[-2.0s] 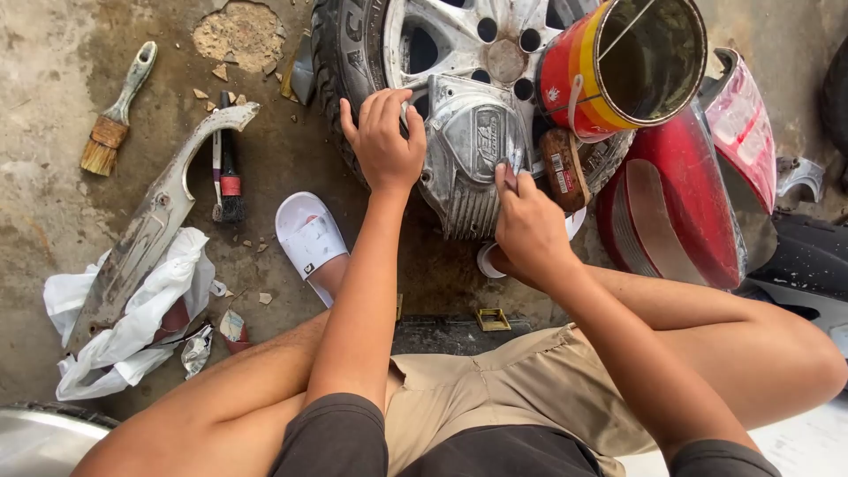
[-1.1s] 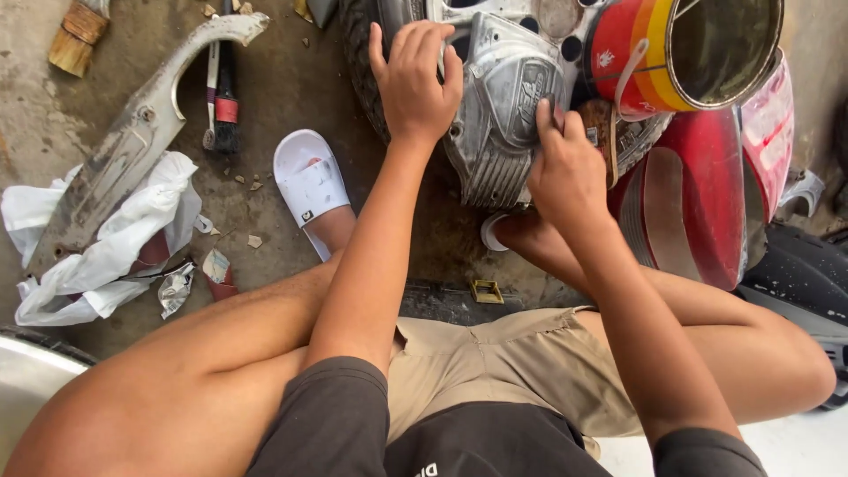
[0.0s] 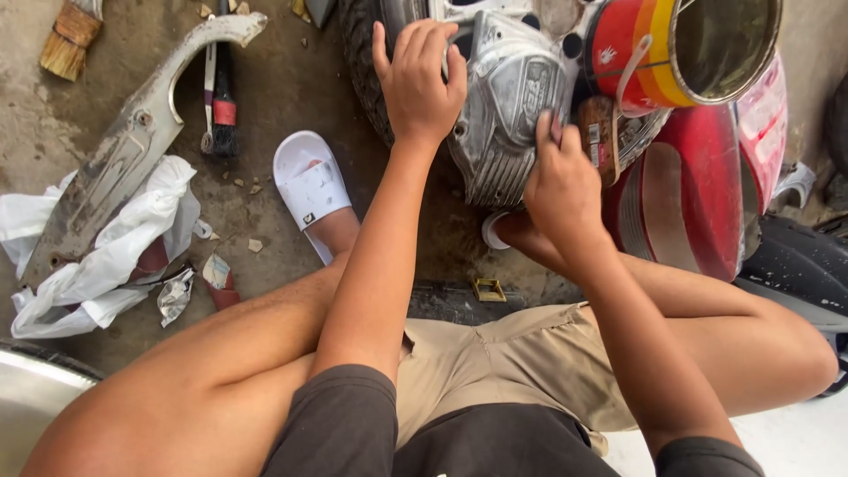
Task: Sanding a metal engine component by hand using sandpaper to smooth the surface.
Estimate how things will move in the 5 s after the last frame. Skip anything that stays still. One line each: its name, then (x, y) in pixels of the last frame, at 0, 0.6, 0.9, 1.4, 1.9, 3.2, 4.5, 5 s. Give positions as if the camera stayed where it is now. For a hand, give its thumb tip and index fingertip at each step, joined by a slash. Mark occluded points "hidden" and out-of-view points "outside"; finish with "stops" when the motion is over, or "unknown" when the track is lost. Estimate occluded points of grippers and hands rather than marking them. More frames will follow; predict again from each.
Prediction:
silver finned engine cover: (509, 106) (507, 108) (508, 106) (509, 107) (510, 106) (507, 105) (567, 87) (531, 88)
folded reddish-brown sandpaper: (555, 129) (555, 128) (553, 129) (560, 109) (562, 78) (555, 145) (539, 141) (524, 151)
left hand: (451, 48)/(454, 29) (452, 46)/(455, 26) (455, 44)/(456, 24) (455, 45)/(455, 27) (456, 50)/(457, 29) (451, 44)/(455, 28) (535, 122)/(555, 121) (510, 157)/(503, 111)
right hand: (544, 164)/(546, 114) (542, 158)/(544, 114) (542, 161)/(545, 114) (550, 141)/(551, 98) (559, 116)/(560, 73) (548, 173)/(537, 140) (522, 176)/(543, 116) (525, 165)/(530, 125)

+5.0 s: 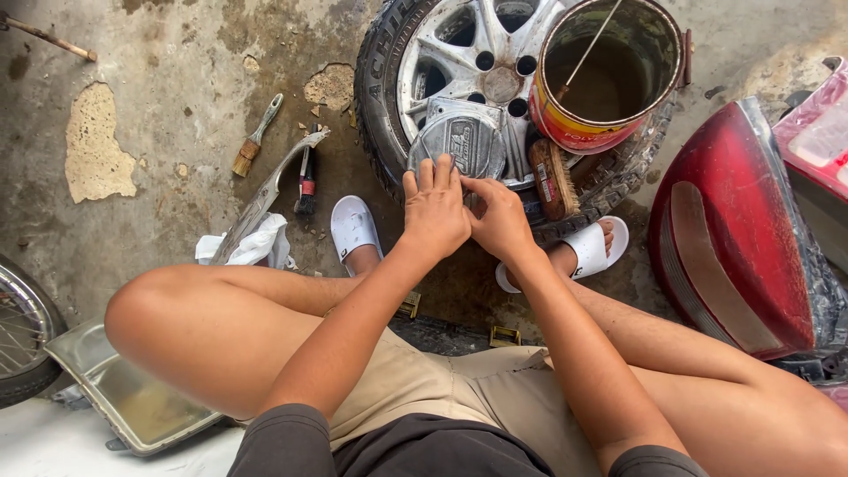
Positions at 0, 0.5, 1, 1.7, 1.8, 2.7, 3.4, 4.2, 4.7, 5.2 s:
folded reddish-brown sandpaper: (468, 199) (406, 186) (427, 169) (422, 177) (420, 184) (412, 173) (413, 171) (414, 175) (414, 170) (411, 156)
left hand: (459, 205)/(452, 172) (444, 178)/(447, 165) (453, 199)/(460, 166) (453, 206)/(452, 170) (449, 213)/(448, 177) (443, 201)/(442, 161) (446, 196)/(443, 161) (446, 220)/(439, 168) (472, 209)/(439, 164) (482, 191)/(439, 149)
right hand: (462, 208)/(462, 178) (471, 190)/(497, 134) (459, 189)/(484, 111) (458, 200)/(497, 143) (472, 179)/(495, 140) (468, 170)/(491, 133) stops

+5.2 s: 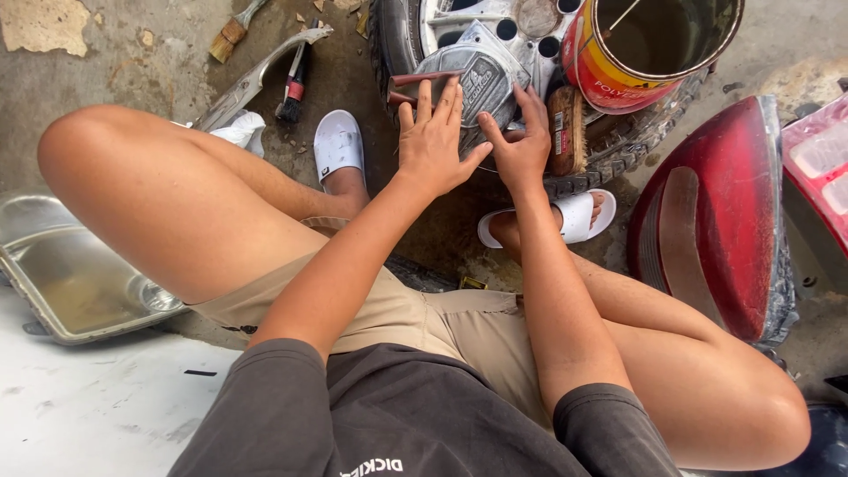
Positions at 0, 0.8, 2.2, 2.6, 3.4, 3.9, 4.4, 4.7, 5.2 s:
silver finned engine cover: (466, 85) (472, 83) (467, 96) stops
folded reddish-brown sandpaper: (421, 85) (423, 84) hidden hidden (460, 110) hidden hidden hidden (454, 100)
left hand: (486, 145)/(453, 87) (495, 149)/(457, 90) (450, 101)/(450, 91) (451, 105)/(454, 85) (455, 107)/(463, 84) (457, 111)/(459, 85) (455, 104)/(458, 81) (456, 112)/(457, 90) (453, 76)/(458, 72)

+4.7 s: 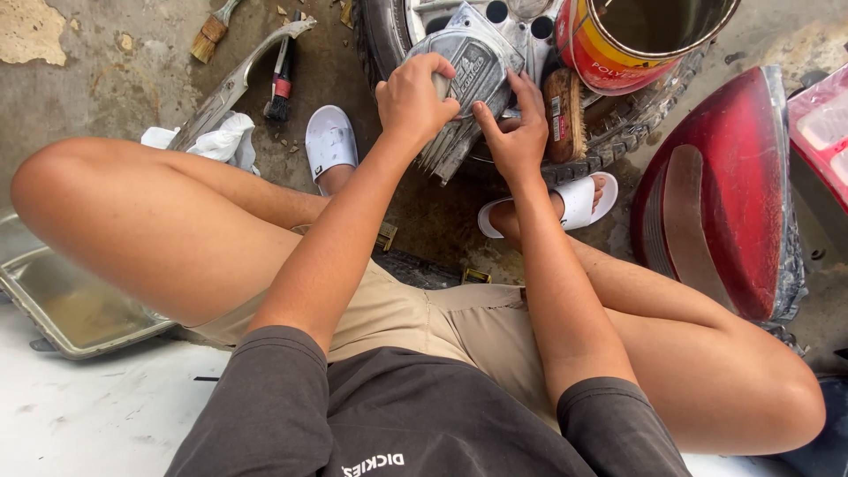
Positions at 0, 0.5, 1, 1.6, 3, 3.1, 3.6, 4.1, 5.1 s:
silver finned engine cover: (464, 85) (463, 92) (464, 96) (460, 101) (455, 104) (442, 102) (439, 95) (445, 97) (448, 91)
folded reddish-brown sandpaper: hidden (444, 93) (453, 72) (454, 76) (395, 51) (389, 54) (390, 51) (400, 53) (404, 62)
wooden scrub brush: (563, 115) (563, 115) (563, 115) (563, 115) (481, 130) (462, 118) (480, 100) (489, 79) (471, 48)
left hand: (448, 105)/(447, 83) (441, 68)/(446, 63) (454, 67)/(449, 64) (454, 78)/(453, 70) (388, 29)/(405, 61) (382, 34)/(398, 60) (388, 42)/(395, 51) (394, 45)/(399, 48) (405, 49)/(402, 49)
right hand: (477, 105)/(509, 71) (479, 109)/(511, 73) (480, 110)/(511, 74) (483, 116)/(514, 81) (457, 144)/(472, 92) (442, 132)/(453, 85) (449, 105)/(472, 58) (465, 86)/(477, 37) (446, 53)/(465, 6)

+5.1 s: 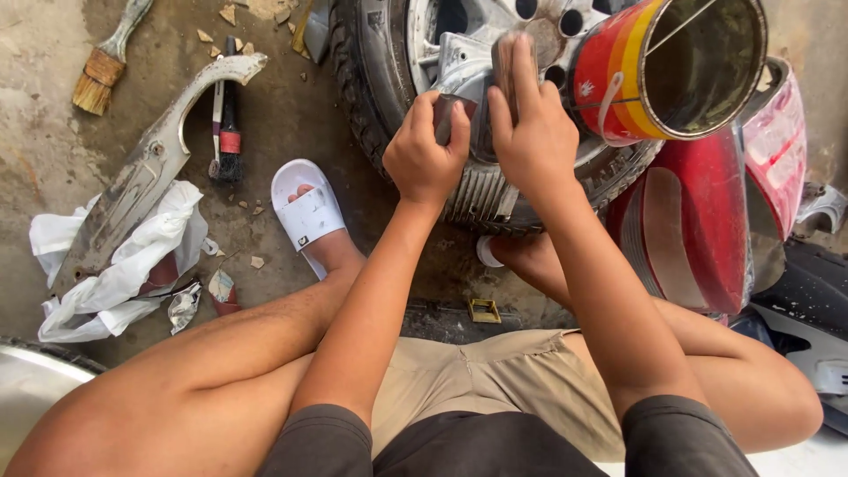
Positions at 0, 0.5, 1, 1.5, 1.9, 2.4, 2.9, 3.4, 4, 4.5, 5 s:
silver finned engine cover: (480, 130) (485, 129) (484, 126) (481, 124) (478, 125) (485, 128) (499, 131) stops
folded reddish-brown sandpaper: (452, 117) (455, 116) (453, 116) (454, 112) (453, 113) (453, 117) (484, 107) (493, 100) (487, 86) (470, 89) (469, 96)
wooden scrub brush: (509, 80) (517, 78) (522, 132) (519, 109) (508, 113) (557, 117) (566, 108) (583, 114) stops
left hand: (457, 103)/(443, 97) (457, 110)/(439, 95) (456, 109)/(435, 92) (454, 104)/(434, 88) (455, 107)/(435, 91) (460, 111)/(442, 96) (495, 106)/(487, 103) (495, 102)/(490, 103) (487, 87)/(483, 85) (468, 87)/(468, 78) (471, 95)/(468, 84)
right hand: (493, 95)/(522, 39) (502, 97)/(531, 41) (516, 162)/(523, 107) (516, 139)/(521, 82) (505, 143)/(506, 88) (553, 128)/(580, 88) (537, 125)/(585, 94) (547, 125)/(596, 95) (545, 125)/(592, 92) stops

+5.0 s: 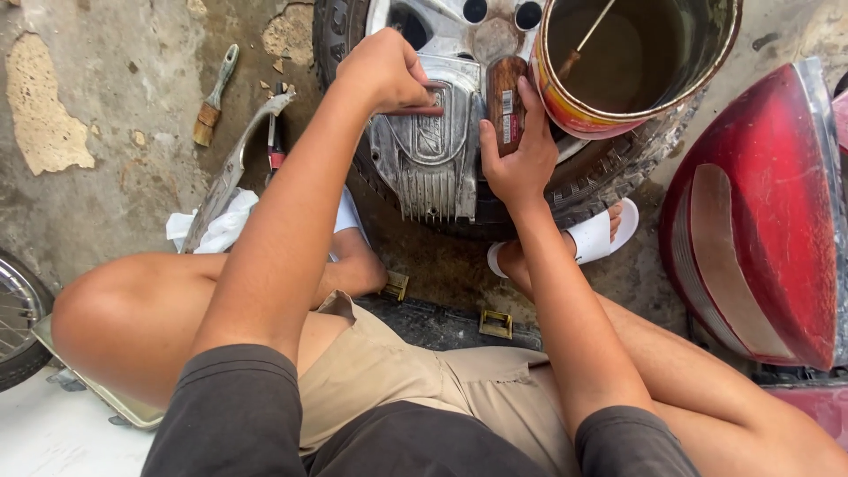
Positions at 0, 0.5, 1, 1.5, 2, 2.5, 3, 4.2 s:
folded reddish-brown sandpaper: (421, 103) (422, 102) (408, 135) (396, 142) (397, 112) (432, 125) (399, 124) (463, 219)
wooden scrub brush: (507, 105) (509, 104) (510, 104) (506, 102) (507, 94) (509, 96) (506, 95) (531, 98)
left hand: (422, 102)/(418, 92) (423, 100)/(420, 92) (420, 134)/(391, 124) (387, 150)/(384, 154) (390, 119)/(397, 108) (419, 127)/(430, 131) (391, 130)/(398, 110) (449, 246)/(452, 200)
right hand: (487, 123)/(523, 83) (488, 122)/(525, 82) (488, 122)/(523, 82) (482, 117)/(518, 75) (482, 111)/(516, 69) (483, 109)/(518, 69) (485, 112)/(515, 70) (472, 222)/(482, 207)

